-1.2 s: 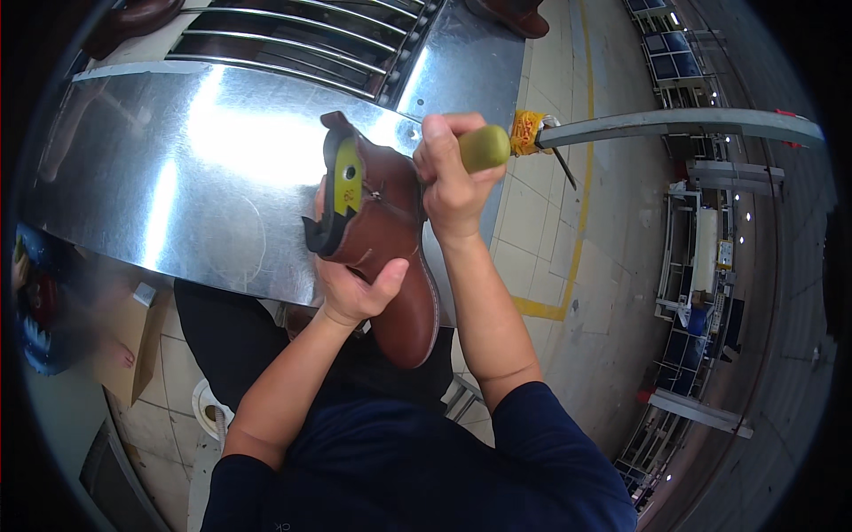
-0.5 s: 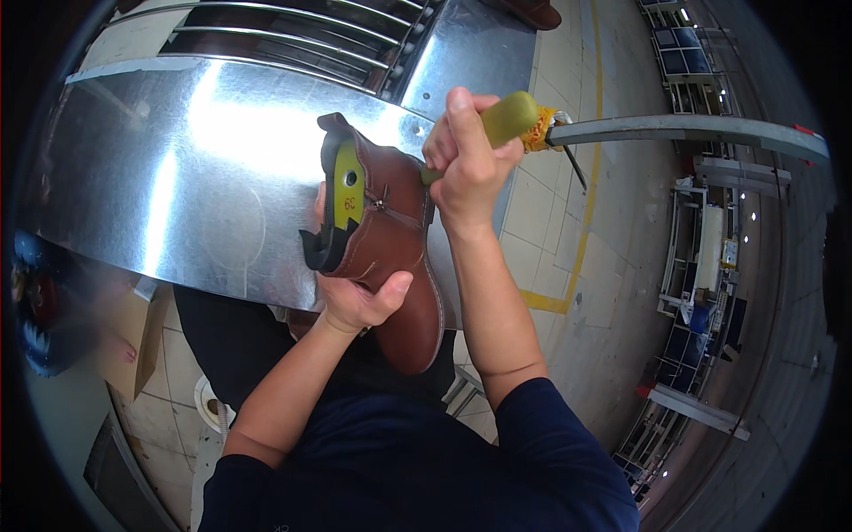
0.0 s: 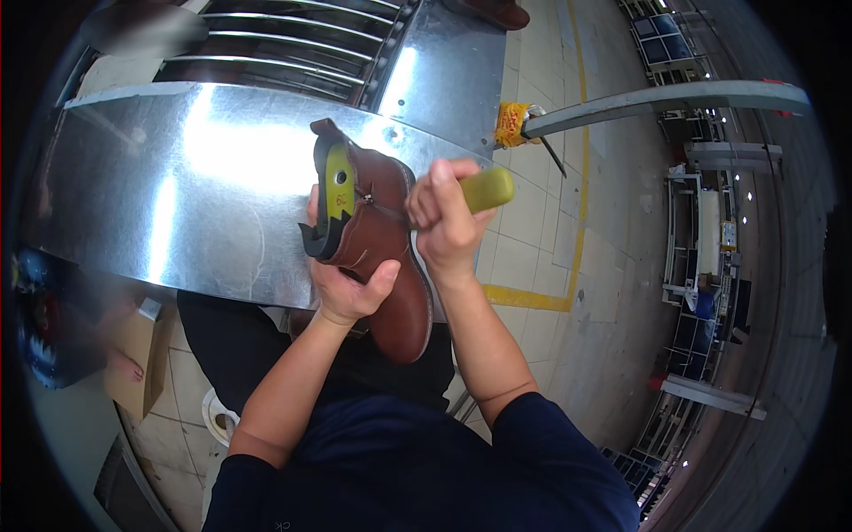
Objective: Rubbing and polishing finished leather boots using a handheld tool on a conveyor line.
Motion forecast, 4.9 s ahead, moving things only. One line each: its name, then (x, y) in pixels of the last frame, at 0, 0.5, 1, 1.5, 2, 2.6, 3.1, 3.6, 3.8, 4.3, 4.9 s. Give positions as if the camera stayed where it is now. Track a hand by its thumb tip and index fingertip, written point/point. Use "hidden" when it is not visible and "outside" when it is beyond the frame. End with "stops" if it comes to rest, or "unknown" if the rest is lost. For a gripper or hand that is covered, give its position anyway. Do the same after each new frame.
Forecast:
brown leather ankle boot: (373, 239) (364, 237) (362, 239) (364, 237) (420, 269) (408, 265) (352, 252) (322, 241) (323, 242) (343, 257) (342, 276)
olive-green rubbing tool: (466, 198) (472, 206) (467, 153) (478, 232) (493, 336) (477, 360) (513, 260) (485, 255) (487, 242) (524, 254) (531, 235)
left hand: (391, 270)/(321, 190) (364, 262)/(312, 203) (362, 265)/(304, 207) (365, 251)/(333, 198) (440, 250)/(401, 185) (397, 210)/(376, 146) (304, 296)/(273, 241) (273, 298)/(248, 242) (279, 303)/(255, 240) (274, 278)/(295, 250) (283, 309)/(297, 301)
right hand: (447, 169)/(442, 187) (493, 171)/(463, 185) (473, 112)/(453, 134) (479, 198)/(453, 216) (504, 313)/(480, 322) (488, 336)/(467, 341) (534, 232)/(506, 232) (509, 228)/(482, 229) (512, 213)/(487, 214) (540, 226)/(522, 225) (522, 212)/(506, 213)

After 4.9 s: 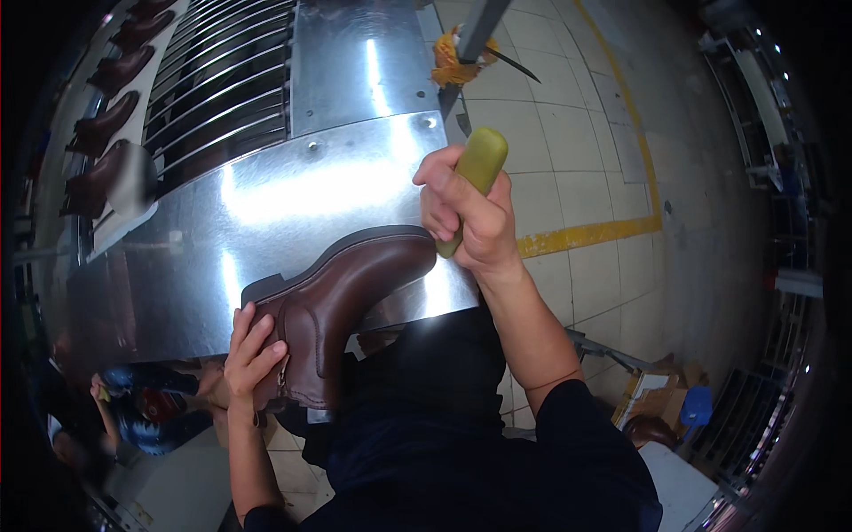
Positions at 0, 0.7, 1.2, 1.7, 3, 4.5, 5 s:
brown leather ankle boot: (326, 306) (301, 321) (293, 270) (306, 265) (345, 236) (687, 389) (657, 402)
olive-green rubbing tool: (470, 189) (328, 175) (435, 139) (448, 144) (266, 288) (192, 284) (186, 275)
left hand: (285, 353)/(284, 347) (291, 347)/(293, 323) (268, 304)/(235, 276) (269, 312)/(236, 286) (206, 291)/(181, 279) (192, 252)/(216, 261) (191, 241)/(214, 255)
right hand: (438, 168)/(423, 179) (304, 209)/(312, 201) (407, 107)/(406, 120) (413, 120)/(413, 147) (249, 357)/(256, 211) (658, 357)/(662, 362) (667, 386)/(661, 406)

